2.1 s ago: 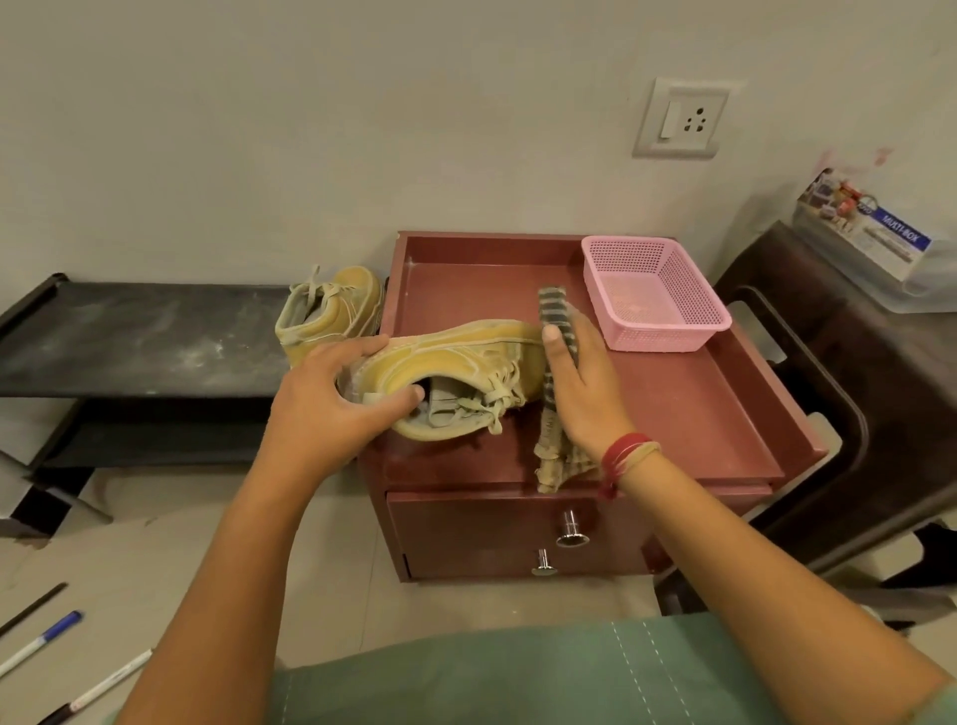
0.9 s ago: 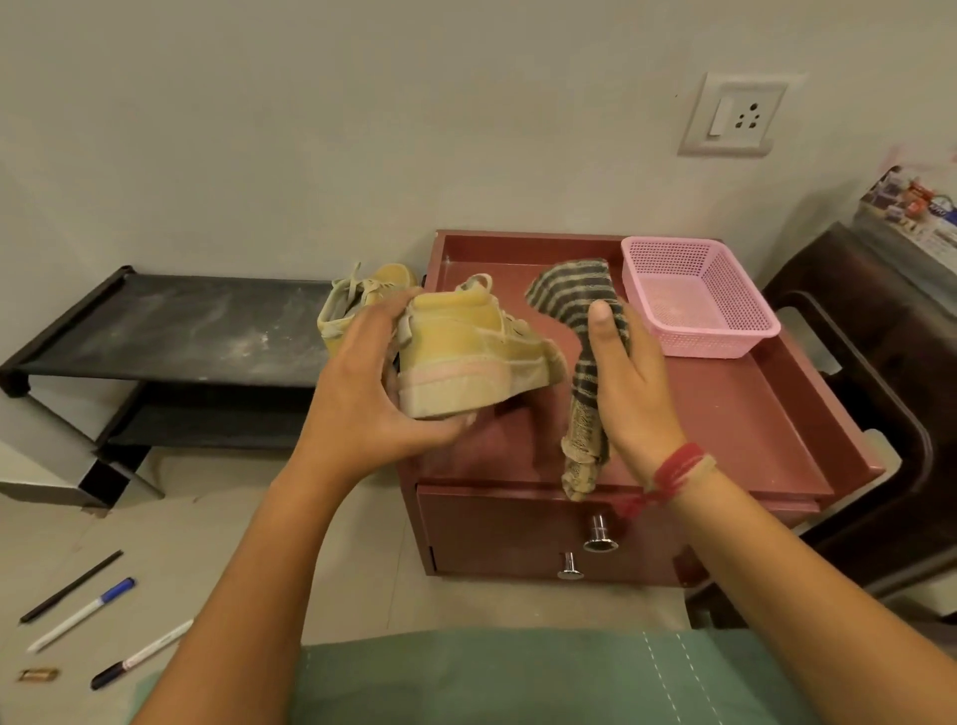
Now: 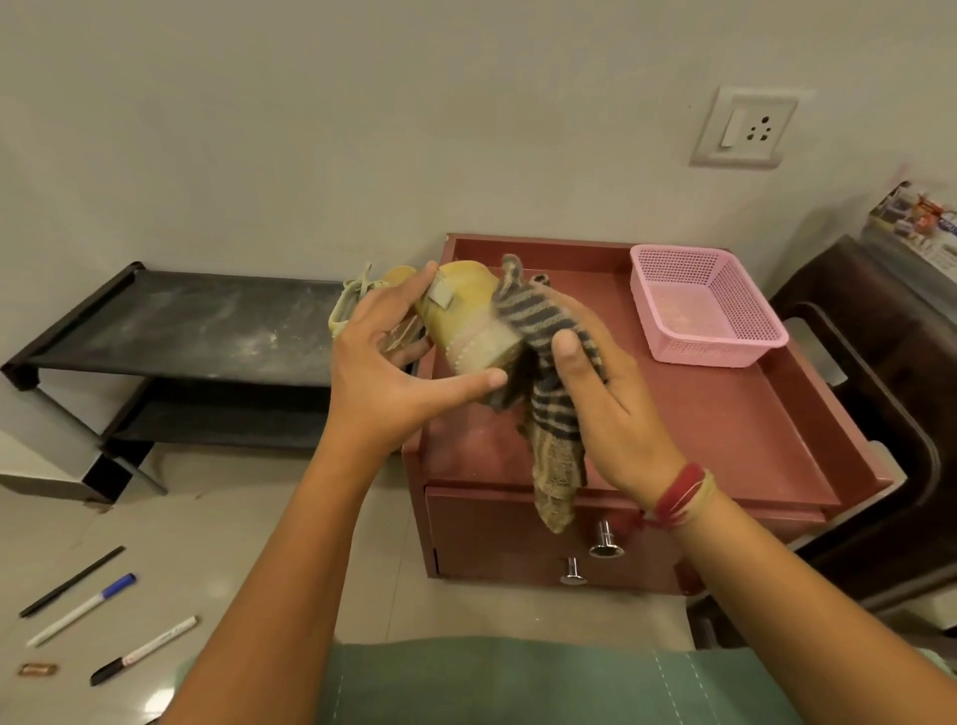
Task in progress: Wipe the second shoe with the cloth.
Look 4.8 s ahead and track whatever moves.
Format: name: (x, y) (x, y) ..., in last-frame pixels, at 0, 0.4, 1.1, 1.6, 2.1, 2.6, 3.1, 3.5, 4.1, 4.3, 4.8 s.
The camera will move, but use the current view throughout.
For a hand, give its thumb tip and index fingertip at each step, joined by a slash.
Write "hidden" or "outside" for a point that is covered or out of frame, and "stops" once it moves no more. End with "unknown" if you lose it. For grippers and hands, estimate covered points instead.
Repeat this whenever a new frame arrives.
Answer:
yellow sneaker: (473, 323) (486, 332) (460, 321) (451, 322) (434, 346) (423, 358) (431, 354) (436, 360) (436, 363) (434, 358) (453, 368)
checked cloth: (547, 386) (570, 398) (530, 391) (517, 402) (514, 422) (506, 412) (495, 419) (516, 396) (513, 398) (499, 423) (547, 416)
left hand: (501, 373)/(439, 264) (499, 387)/(447, 269) (486, 391)/(444, 275) (472, 389)/(432, 282) (452, 393)/(404, 284) (450, 396)/(405, 291) (469, 411)/(420, 300) (469, 412)/(415, 298) (469, 418)/(415, 303) (464, 420)/(413, 307) (462, 401)/(411, 305)
right hand: (557, 323)/(524, 294) (558, 333)/(521, 314) (517, 354)/(475, 331) (501, 373)/(464, 341) (481, 385)/(456, 342) (490, 365)/(486, 324) (466, 383)/(447, 340) (490, 359)/(477, 319) (483, 356)/(474, 317) (474, 389)/(449, 350) (504, 364)/(500, 334)

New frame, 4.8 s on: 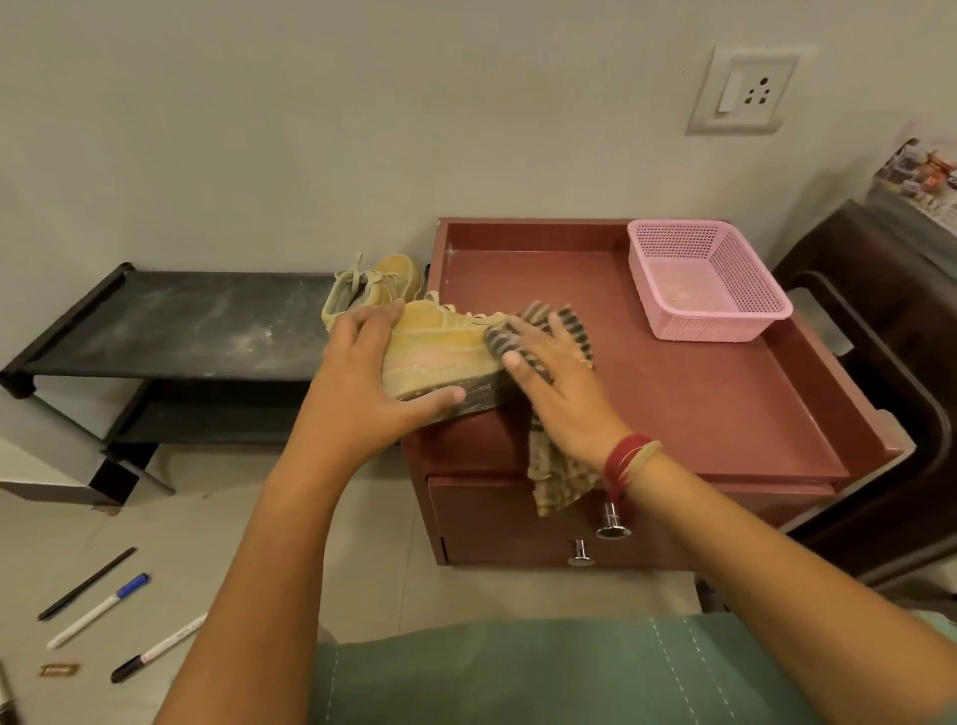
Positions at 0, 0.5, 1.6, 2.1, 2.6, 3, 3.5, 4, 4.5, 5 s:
yellow sneaker: (449, 356) (447, 361) (445, 349) (440, 349) (452, 359) (445, 353) (463, 362) (468, 347) (471, 358) (474, 364)
checked cloth: (547, 401) (541, 410) (494, 370) (485, 396) (541, 396) (527, 392) (567, 404) (544, 386) (569, 408) (595, 428)
left hand: (460, 390)/(403, 293) (461, 389)/(403, 299) (466, 404)/(417, 300) (474, 411)/(417, 299) (468, 409)/(417, 296) (471, 411)/(412, 299) (456, 407)/(415, 295) (502, 391)/(454, 298) (475, 399)/(445, 294) (475, 405)/(450, 296)
right hand: (500, 349)/(496, 319) (515, 370)/(498, 331) (441, 392)/(422, 345) (457, 429)/(441, 359) (522, 356)/(515, 315) (486, 401)/(471, 345) (571, 372)/(553, 318) (519, 397)/(495, 348) (539, 384)/(538, 332) (578, 363)/(574, 327)

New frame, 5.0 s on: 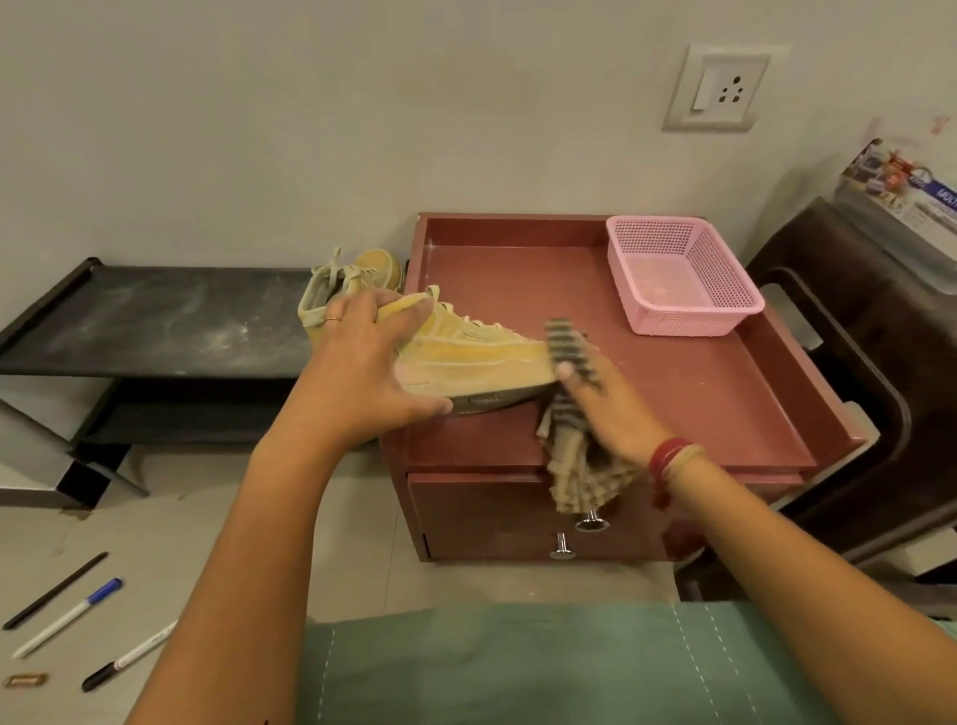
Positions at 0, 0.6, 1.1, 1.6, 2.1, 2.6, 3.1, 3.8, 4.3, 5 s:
yellow sneaker: (452, 359) (450, 355) (456, 356) (454, 356) (465, 359) (430, 352) (434, 356) (444, 359) (438, 358) (426, 355)
checked cloth: (573, 422) (558, 398) (570, 413) (563, 407) (574, 416) (434, 368) (558, 391) (573, 410) (546, 401) (503, 388)
left hand: (453, 400)/(427, 290) (444, 407)/(415, 294) (456, 404)/(432, 296) (458, 401)/(432, 298) (456, 403)/(433, 297) (400, 412)/(357, 267) (397, 405)/(371, 286) (397, 415)/(388, 291) stops
right hand: (556, 357)/(553, 322) (535, 380)/(530, 325) (555, 343)/(546, 326) (522, 389)/(518, 343) (566, 347)/(550, 346) (379, 363)/(376, 313) (555, 338)/(545, 338) (565, 343)/(551, 342) (540, 348)/(539, 324) (480, 402)/(469, 343)

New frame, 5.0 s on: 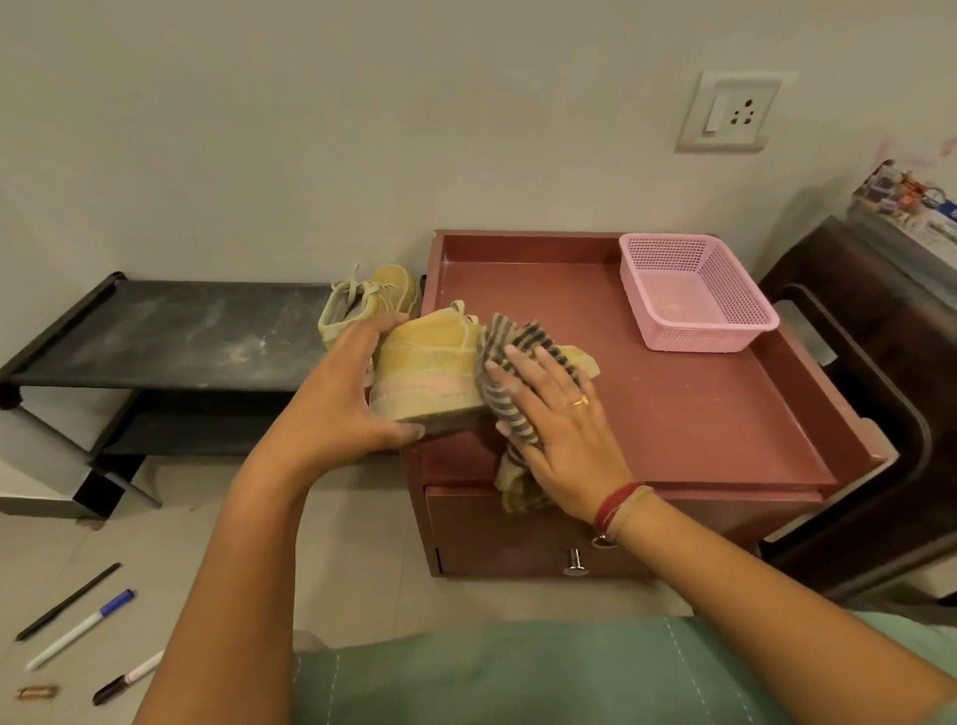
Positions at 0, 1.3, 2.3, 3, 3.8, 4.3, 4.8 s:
yellow sneaker: (449, 371) (489, 350) (456, 382) (450, 395) (459, 388) (463, 371) (464, 371)
checked cloth: (523, 404) (621, 303) (528, 372) (551, 405) (577, 395) (596, 396) (601, 397)
left hand: (425, 429)/(412, 312) (513, 372)/(402, 183) (467, 408)/(367, 233) (407, 421)/(423, 347) (401, 400)/(417, 344) (402, 323)/(394, 299) (435, 402)/(476, 326)
right hand: (500, 417)/(490, 359) (639, 247)/(624, 229) (490, 334)/(471, 314) (519, 348)/(517, 332) (564, 332)/(550, 328) (590, 339)/(573, 350) (586, 336)/(569, 331)

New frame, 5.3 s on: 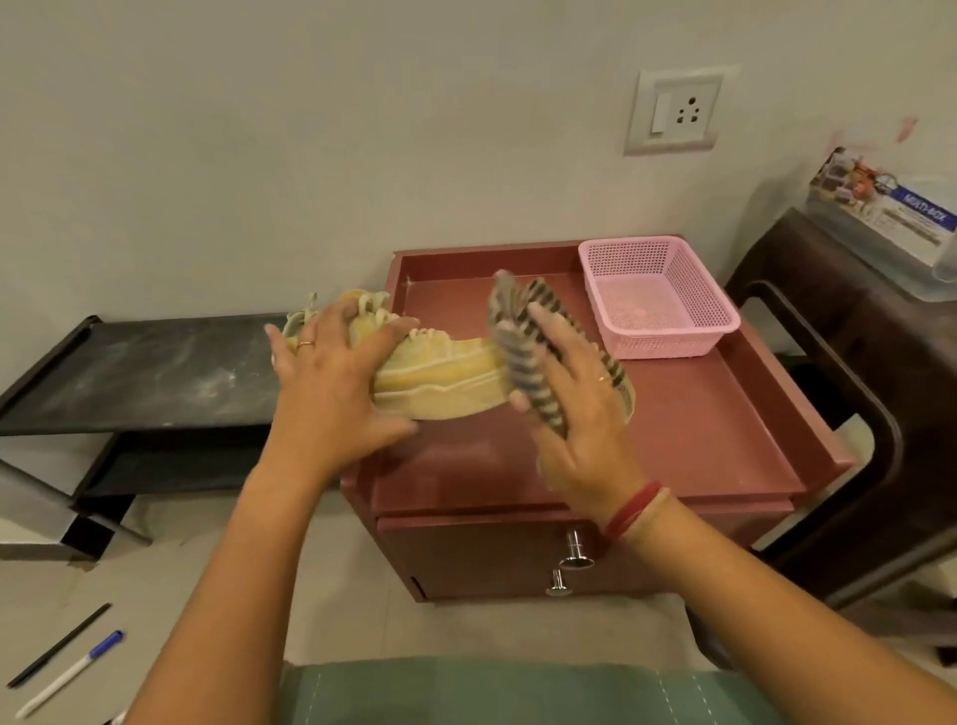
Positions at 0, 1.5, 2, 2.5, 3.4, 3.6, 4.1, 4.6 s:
yellow sneaker: (419, 371) (399, 382) (424, 385) (422, 376) (443, 397) (440, 401) (445, 419) (443, 421)
checked cloth: (547, 356) (490, 373) (534, 342) (573, 414) (594, 369) (564, 442) (602, 444) (629, 450)
left hand: (421, 420)/(407, 325) (401, 418)/(398, 342) (420, 428)/(418, 353) (411, 420)/(403, 350) (441, 451)/(454, 377) (431, 451)/(467, 368) (373, 479)/(396, 355) (369, 489)/(382, 370)
right hand: (516, 383)/(514, 317) (474, 414)/(448, 366) (500, 380)/(497, 318) (601, 312)/(577, 298) (603, 299)/(589, 296) (502, 390)/(509, 362) (569, 367)/(583, 349) (586, 371)/(587, 375)

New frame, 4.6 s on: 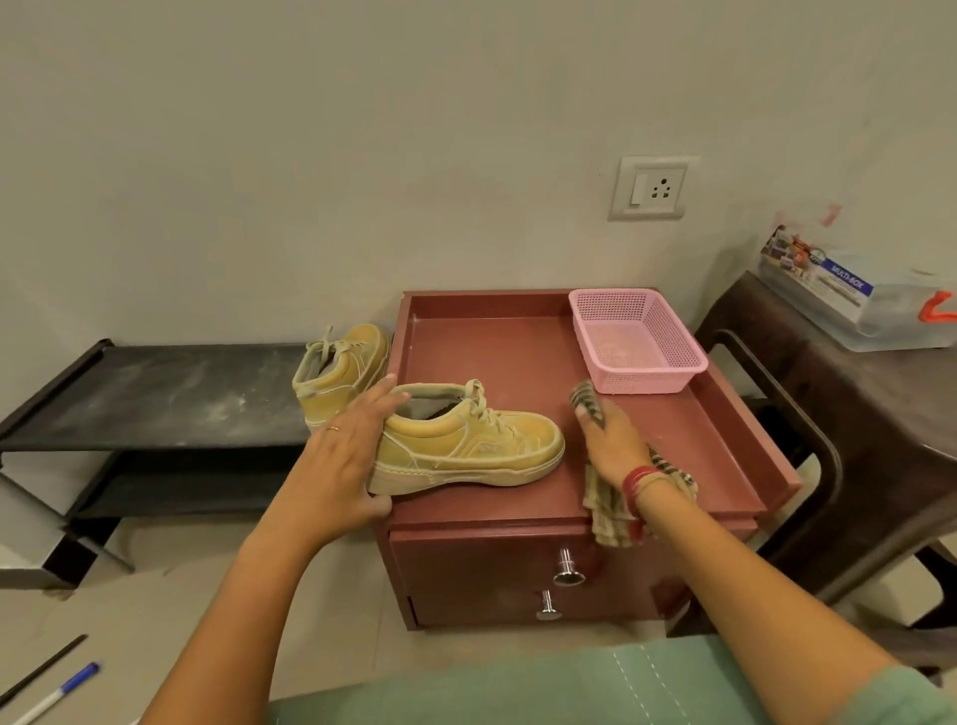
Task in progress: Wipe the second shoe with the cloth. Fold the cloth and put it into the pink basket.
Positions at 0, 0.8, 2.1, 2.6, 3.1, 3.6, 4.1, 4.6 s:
yellow sneaker: (456, 441) (330, 367) (271, 379) stops
checked cloth: (616, 472) (522, 461) (519, 447) (532, 463) (533, 457) (503, 452) (511, 463) (513, 472)
left hand: (390, 500)/(409, 393) (353, 437)/(271, 360) (279, 423)/(258, 371) (469, 420)/(453, 378) (535, 432)/(534, 411) (470, 395)/(482, 410) (482, 408)/(504, 393) (503, 407)/(444, 390)
right hand: (580, 401)/(579, 406) (454, 469)/(460, 432) (443, 453)/(441, 450) (544, 389)/(520, 396) (542, 382)/(534, 381) (538, 385)/(531, 387) (503, 400)/(491, 392) (521, 394)/(492, 401)

